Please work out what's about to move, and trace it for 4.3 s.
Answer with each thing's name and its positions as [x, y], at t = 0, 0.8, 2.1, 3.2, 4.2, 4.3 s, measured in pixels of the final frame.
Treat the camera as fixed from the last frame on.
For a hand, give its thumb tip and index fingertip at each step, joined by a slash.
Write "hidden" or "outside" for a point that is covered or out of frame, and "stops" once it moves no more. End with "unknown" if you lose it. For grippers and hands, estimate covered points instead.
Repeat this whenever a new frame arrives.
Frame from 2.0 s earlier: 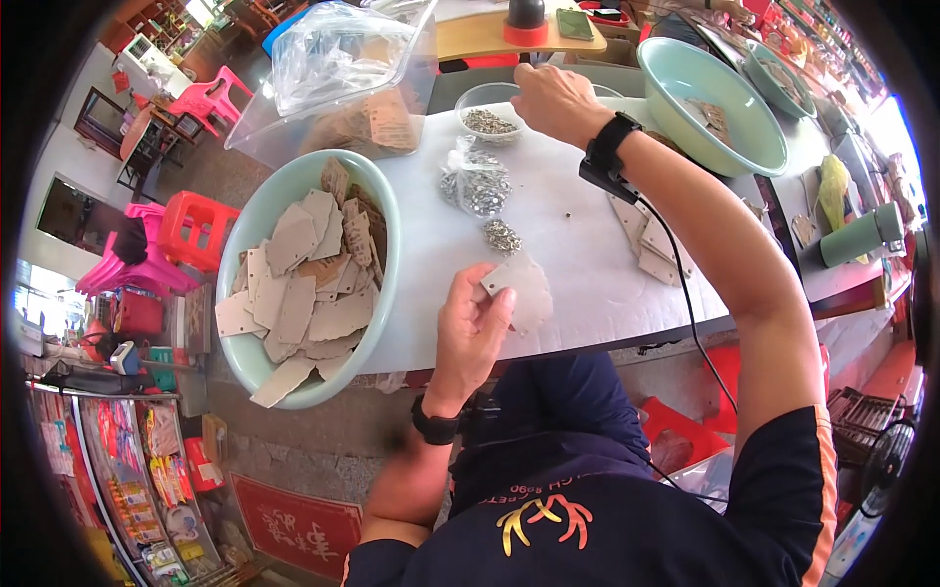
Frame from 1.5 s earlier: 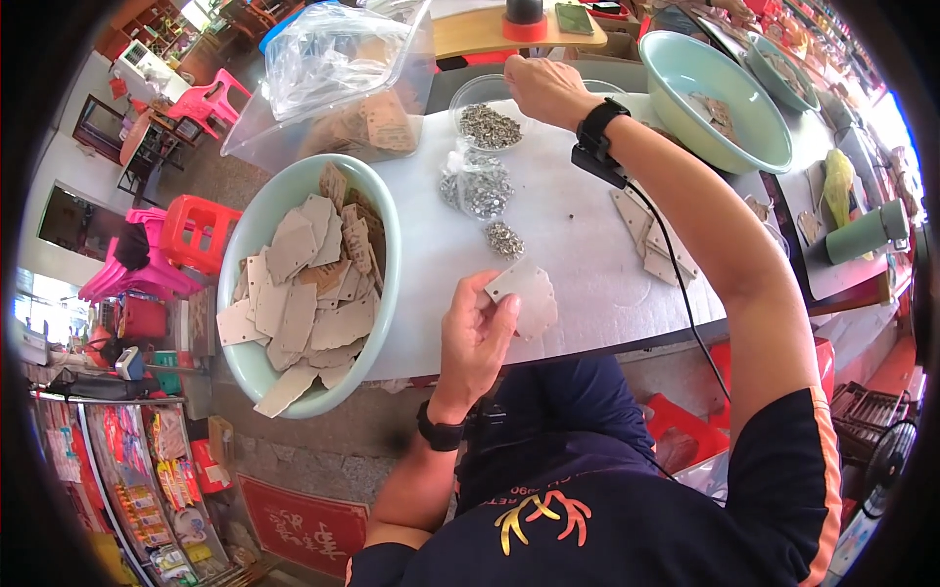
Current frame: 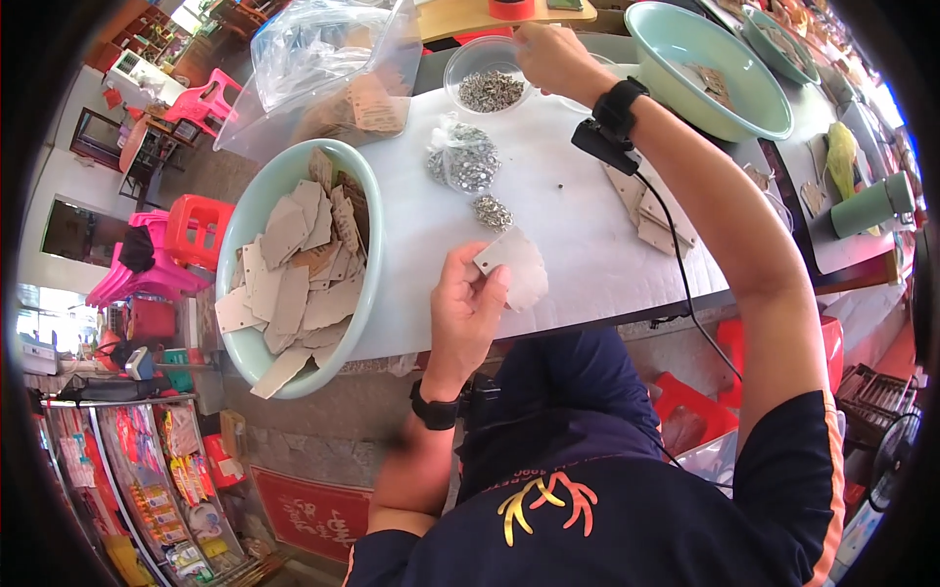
grey cardboard piece with punched holes: [515, 267] [469, 278] hidden hidden hidden hidden
left hand: [504, 273]/[493, 243] [461, 279]/[439, 244] [442, 158]/[415, 141] [442, 134]/[430, 132] [443, 141]/[434, 138] [444, 142]/[435, 139]
right hand: [517, 52]/[518, 44] [524, 76]/[530, 79] [448, 134]/[450, 126] [439, 125]/[430, 118] [450, 112]/[463, 119] [452, 112]/[465, 120]

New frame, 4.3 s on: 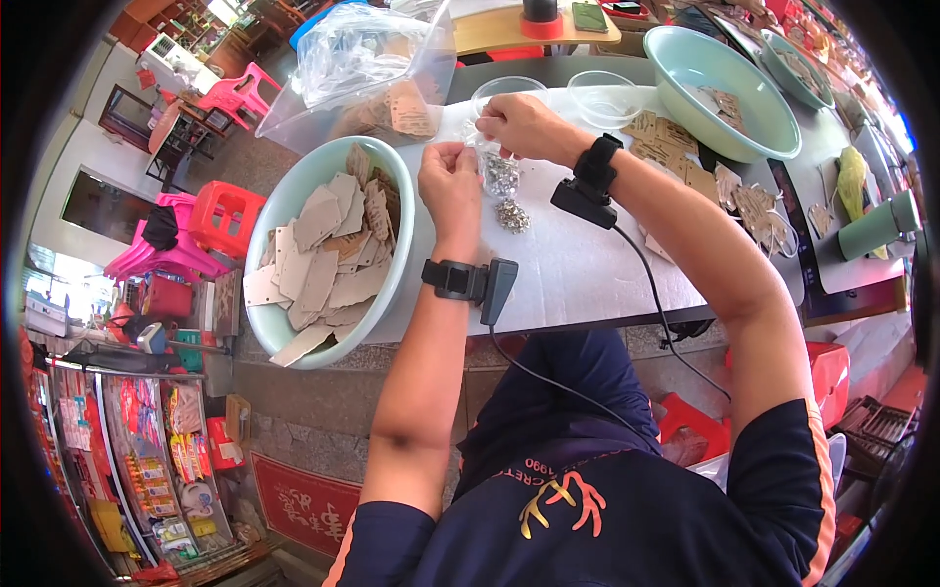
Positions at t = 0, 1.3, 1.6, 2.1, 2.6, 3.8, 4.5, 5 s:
small clear plastic rivet bag: [496, 167] [495, 174] [498, 170] [492, 166] [494, 175] [498, 177] [470, 141] [547, 61]
left hand: [470, 150]/[462, 147] [469, 145]/[455, 137] [467, 147]/[456, 141] [466, 163]/[451, 152] [465, 151]/[448, 135] [468, 120]/[470, 113] [469, 187]/[465, 179] [484, 53]/[548, 39]
right hand: [478, 123]/[490, 132] [485, 143]/[485, 137] [487, 133]/[491, 132] [490, 111]/[489, 121] [485, 143]/[486, 137] [478, 144]/[475, 142] [471, 70]/[447, 86] outside/[558, 13]

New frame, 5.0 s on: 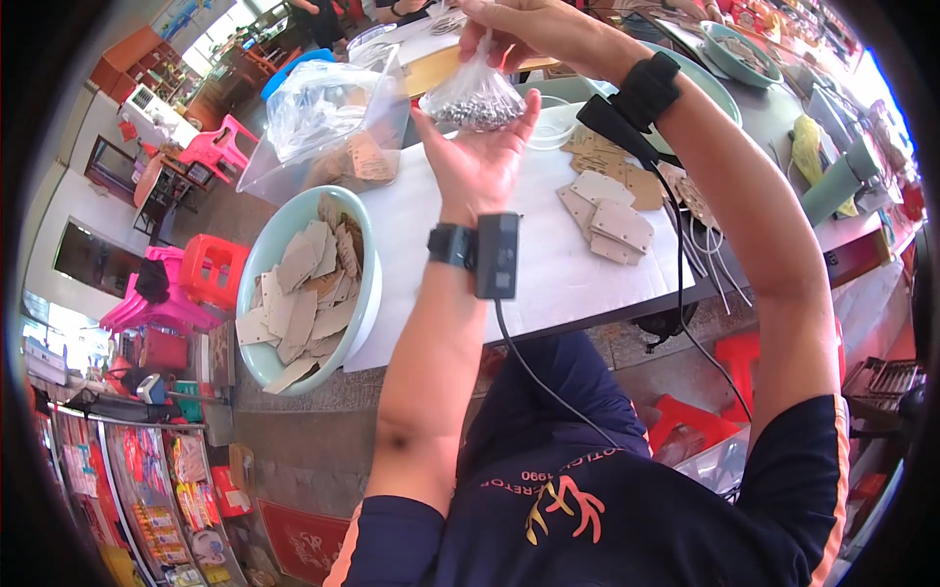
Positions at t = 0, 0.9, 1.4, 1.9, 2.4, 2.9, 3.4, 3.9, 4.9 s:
small clear plastic rivet bag: [473, 100] [522, 95] [521, 100] [522, 96] [522, 100] [517, 98] [523, 103] [534, 101] [543, 93]
left hand: [421, 100]/[479, 77] [505, 72]/[508, 69] [512, 75]/[515, 66] [516, 72]/[515, 61] [508, 74]/[512, 66] [505, 73]/[510, 67] [510, 76]/[517, 70] [529, 72]/[534, 66] [549, 83]/[547, 83]
right hand: [470, 9]/[474, 55] [556, 86]/[546, 85] [543, 87]/[547, 97] [545, 112]/[557, 119] [552, 110]/[553, 105] [565, 110]/[545, 103] [552, 107]/[546, 103] [563, 90]/[552, 92] [556, 40]/[558, 48]

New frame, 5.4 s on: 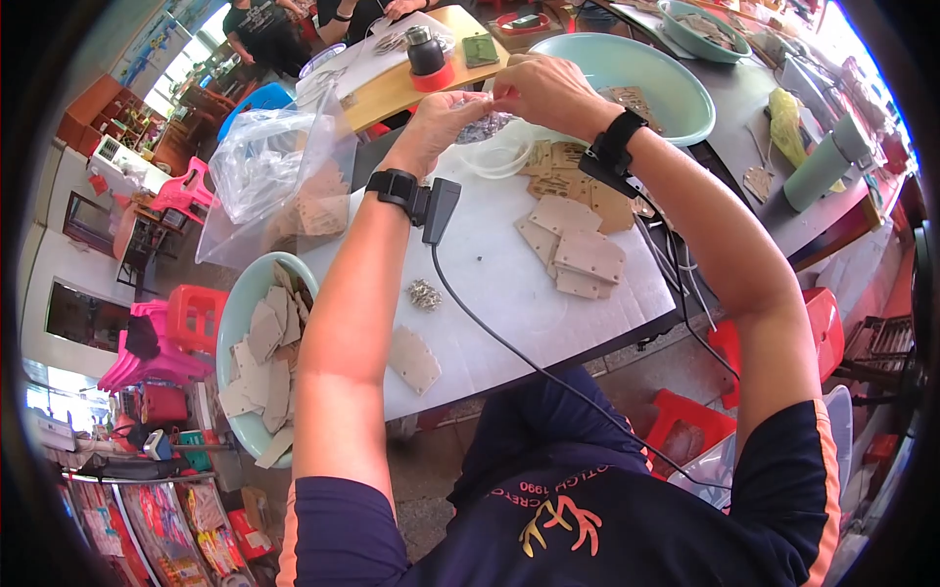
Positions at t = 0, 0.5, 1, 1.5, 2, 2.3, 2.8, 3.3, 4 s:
left hand: [492, 102]/[493, 107] [488, 104]/[488, 111] [489, 104]/[487, 102] [483, 110]/[483, 110] [475, 106]/[477, 107] [471, 106]/[473, 105] [471, 111]/[477, 107] [471, 109]/[483, 92] [465, 90]/[471, 99]
right hand: [499, 105]/[506, 98] [501, 98]/[507, 93] [494, 95]/[500, 93] [492, 102]/[495, 97] [491, 108]/[498, 106] [483, 97]/[489, 99] [491, 92]/[491, 94] [500, 119]/[504, 128] [511, 106]/[511, 106]

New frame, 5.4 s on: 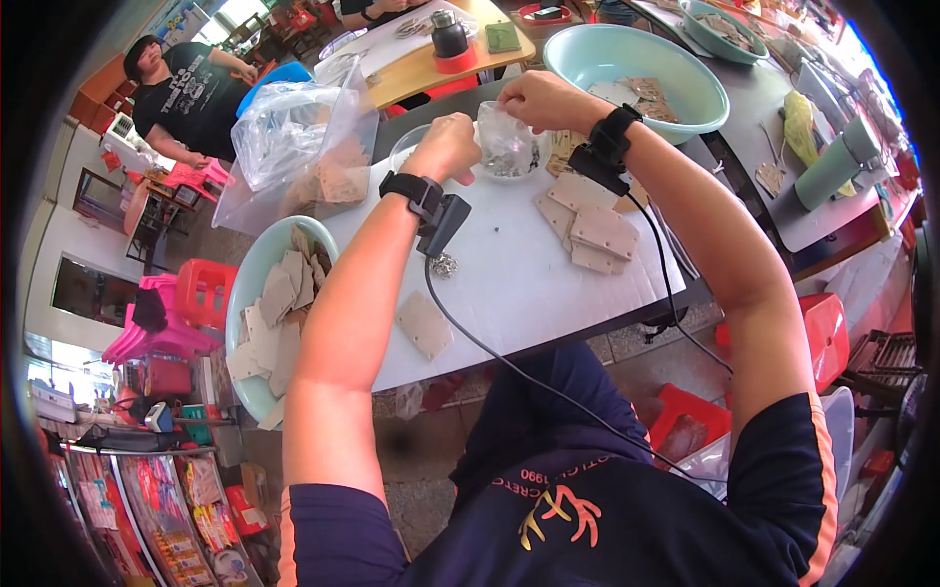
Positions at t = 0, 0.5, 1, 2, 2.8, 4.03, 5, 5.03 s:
small clear plastic rivet bag: [504, 138] [504, 132] [501, 133] [507, 126] [506, 115] [530, 115] [553, 210] [559, 206]
left hand: [465, 151]/[467, 154] [480, 143]/[475, 124] [467, 140]/[473, 123] [478, 142]/[489, 126] [484, 131]/[493, 119] [529, 137]/[510, 155] [538, 179]/[562, 181] [545, 181]/[569, 181]
right hand: [505, 109]/[502, 111] [520, 129]/[498, 87] [490, 110]/[493, 95] [500, 111]/[492, 91] [513, 98]/[529, 93] [538, 81]/[542, 75] [556, 219]/[537, 177] [564, 207]/[547, 172]

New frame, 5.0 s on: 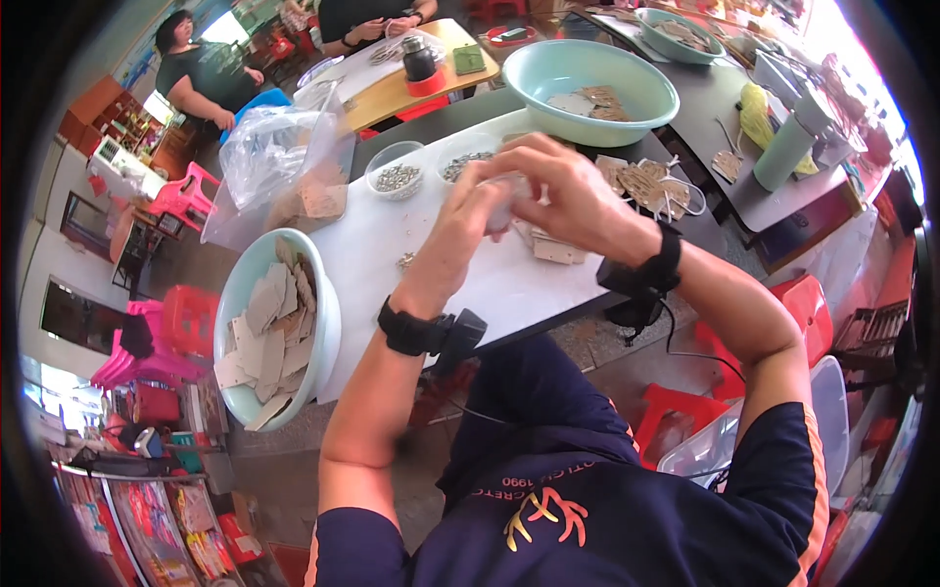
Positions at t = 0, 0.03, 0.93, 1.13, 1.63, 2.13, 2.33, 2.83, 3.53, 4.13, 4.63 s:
small clear plastic rivet bag: [504, 201] [509, 197] hidden hidden hidden [559, 88] stops
handful of metal rivet caps: hidden hidden hidden hidden hidden hidden [466, 163] [464, 233] [467, 254] stops
left hand: [489, 176]/[512, 178] [495, 178]/[519, 177] [392, 343]/[387, 327] [402, 347]/[386, 327] [410, 343]/[392, 322] [410, 338]/[392, 317] [410, 340]/[392, 319] [409, 337]/[392, 318] [410, 336]/[392, 319] [409, 339]/[392, 320] [415, 353]/[395, 332]
right hand: [509, 211]/[489, 176] [515, 200]/[498, 171] [489, 264]/[495, 261] [447, 316]/[452, 304] [447, 219]/[444, 210] [469, 172]/[468, 161] [469, 162]/[468, 158] [470, 232]/[466, 229] [476, 244]/[468, 240] [452, 285]/[444, 279] [417, 323]/[423, 302]

